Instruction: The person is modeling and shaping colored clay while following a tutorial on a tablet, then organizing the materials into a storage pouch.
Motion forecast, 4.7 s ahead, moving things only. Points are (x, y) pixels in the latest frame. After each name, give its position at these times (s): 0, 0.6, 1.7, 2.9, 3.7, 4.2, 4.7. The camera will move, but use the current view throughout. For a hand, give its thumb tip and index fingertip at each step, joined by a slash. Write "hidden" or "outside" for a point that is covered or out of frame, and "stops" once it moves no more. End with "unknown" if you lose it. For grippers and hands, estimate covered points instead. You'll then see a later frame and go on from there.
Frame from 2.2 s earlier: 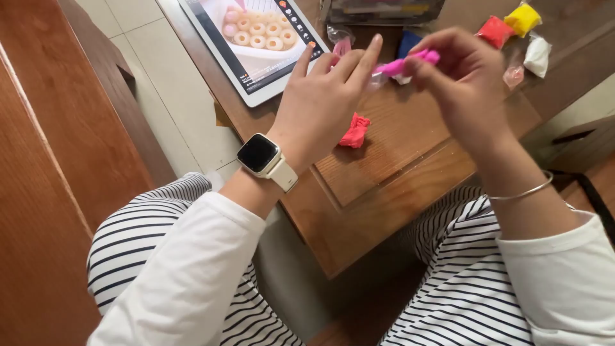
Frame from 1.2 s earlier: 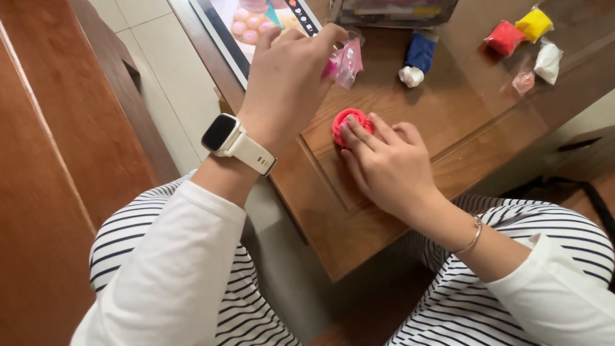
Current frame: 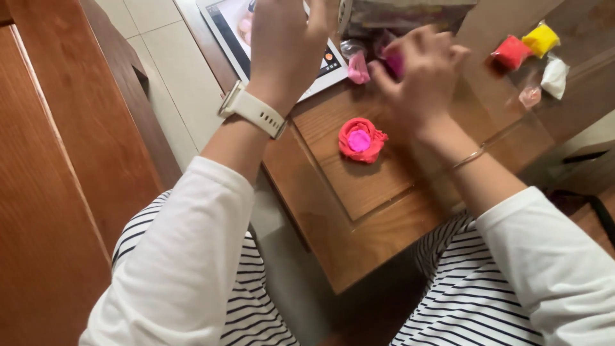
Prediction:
bag of magenta clay: (391, 58) hidden (405, 47) stops
bag of light pink clay: (357, 63) (377, 60) (426, 104) (409, 66) (404, 82) (408, 66) (389, 59)
left hand: outside/(301, 21) (366, 49)/(359, 47) (419, 86)/(426, 88) (407, 101)/(421, 76) (382, 94)/(386, 72) (388, 92)/(382, 77) (370, 71)/(365, 49)
right hand: (371, 64)/(391, 56) (384, 66)/(383, 75) (433, 116)/(406, 93) (411, 74)/(416, 100) (402, 112)/(398, 109) (401, 115)/(403, 103) (386, 132)/(369, 101)

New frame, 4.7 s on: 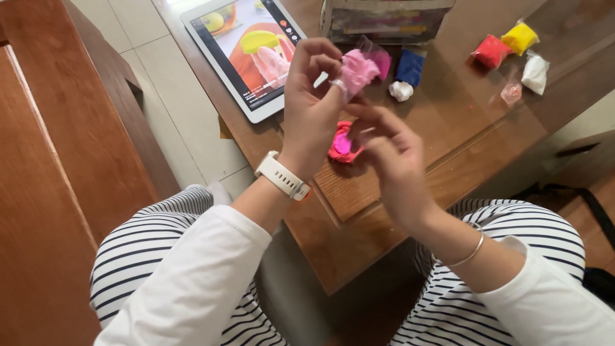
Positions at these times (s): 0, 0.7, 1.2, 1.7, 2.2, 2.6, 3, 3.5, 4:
bag of light pink clay: (355, 74) (387, 120) (385, 132) (336, 50) (362, 94) (384, 123) (403, 149) (413, 106) (383, 91)
left hand: (345, 81)/(337, 62) (381, 103)/(363, 118) (379, 109)/(363, 134) (297, 72)/(331, 11) (339, 101)/(372, 78) (371, 111)/(382, 102) (394, 149)/(405, 145) (393, 103)/(383, 90) (380, 81)/(375, 84)
right hand: (363, 139)/(346, 110) (393, 115)/(386, 100) (386, 116)/(382, 104) (353, 134)/(352, 124) (379, 124)/(360, 102) (381, 129)/(392, 110) (389, 153)/(417, 121) (398, 117)/(429, 88) (393, 111)/(402, 89)

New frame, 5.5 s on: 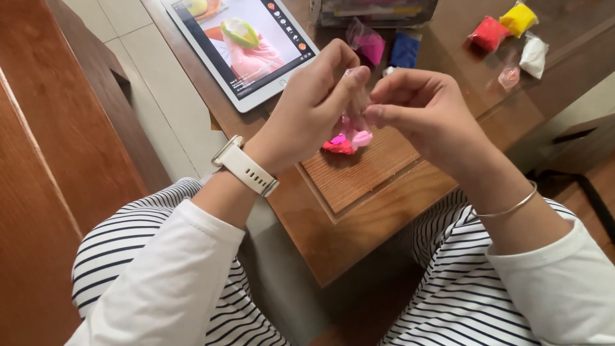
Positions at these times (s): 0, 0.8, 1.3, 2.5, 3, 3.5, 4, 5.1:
bag of light pink clay: (356, 123) (335, 87) (348, 99) (341, 92) (341, 91) (351, 85) (359, 100) (328, 66)
left hand: (364, 70)/(355, 86) (348, 61)/(323, 65) (357, 79)/(333, 76) (330, 68)/(336, 57) (334, 78)/(340, 55) (340, 84)/(347, 65) (351, 98)/(356, 68) (332, 50)/(318, 56)
right hand: (370, 113)/(373, 101) (333, 133)/(337, 119) (353, 96)/(359, 83) (359, 96)/(361, 82) (356, 97)/(363, 88) (348, 110)/(368, 74) (377, 81)/(367, 74) (331, 131)/(337, 94)

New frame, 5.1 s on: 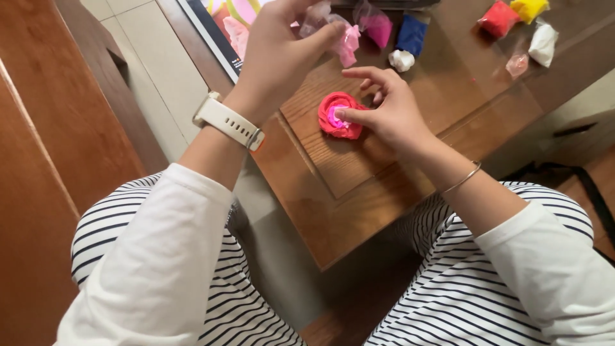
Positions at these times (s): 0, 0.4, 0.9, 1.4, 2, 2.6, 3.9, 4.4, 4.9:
red clay lump: (341, 115) (341, 115) (346, 118) (346, 117) (366, 94) (376, 80) (388, 43) (382, 80) (410, 49)
bag of light pink clay: (340, 37) (371, 64) (472, 9) (449, 41) (465, 21) stops
left hand: (341, 26)/(327, 33) (374, 60)/(374, 44) (345, 111)/(335, 95) (341, 134)/(335, 112) (374, 101)/(386, 90) (379, 79)/(385, 54) (387, 52)/(390, 28) (375, 81)/(375, 37) (379, 94)/(382, 35)
right hand: (336, 114)/(343, 76) (381, 81)/(377, 45) (468, 19)/(464, 14) (453, 38)/(458, 16) (367, 114)/(363, 75) (378, 88)/(377, 41) (384, 70)/outside (393, 104)/(392, 50) (439, 22)/(449, 10)

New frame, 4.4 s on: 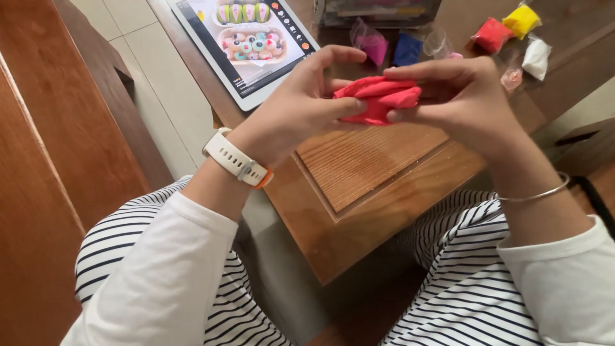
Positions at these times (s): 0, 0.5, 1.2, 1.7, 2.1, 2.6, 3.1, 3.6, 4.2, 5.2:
red clay lump: (378, 100) (404, 71) (370, 79) (371, 107) (366, 80) (394, 80) (379, 83) (400, 45) (386, 89) (368, 59)
left hand: (370, 103)/(370, 60) (374, 115)/(376, 58) (383, 90)/(387, 63) (360, 114)/(383, 98) (335, 84)/(355, 28) (366, 102)/(394, 54) (360, 86)/(378, 77) (401, 84)/(396, 43) (383, 82)/(399, 70) (402, 90)/(385, 27)
right hand: (389, 123)/(386, 71) (431, 44)/(440, 33) (371, 104)/(426, 5) (385, 114)/(385, 85) (506, 7)/(527, 4) (376, 93)/(380, 50) (393, 90)/(375, 70) (420, 65)/(437, 9) (389, 82)/(383, 58) (441, 70)/(393, 17)

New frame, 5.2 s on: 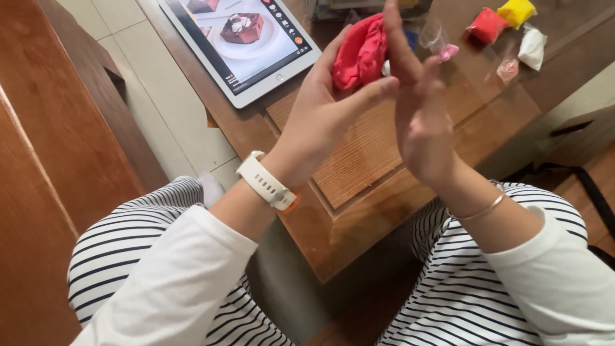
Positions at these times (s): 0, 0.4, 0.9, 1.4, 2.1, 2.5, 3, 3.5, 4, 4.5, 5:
red clay lump: (361, 53) (385, 71) (405, 60) (366, 68) (397, 91) (418, 48) (368, 72) (394, 79) (357, 77) (380, 73) (390, 98)
left hand: (398, 84)/(379, 19) (386, 75)/(396, 42) (375, 79)/(397, 42) (383, 85)/(367, 26) (379, 97)/(397, 105) (360, 67)/(383, 44) (383, 78)/(388, 44) (374, 99)/(392, 66) (383, 88)/(368, 63) (392, 88)/(391, 51) (379, 98)/(367, 116)
right hand: (437, 63)/(387, 8) (384, 78)/(419, 16) (446, 22)/(423, 41) (365, 82)/(390, 11) (398, 64)/(375, 62) (469, 5)/(451, 16) (409, 57)/(453, 1) (410, 48)/(378, 62) (360, 106)/(365, 45) (373, 119)/(465, 2) (398, 75)/(376, 85)

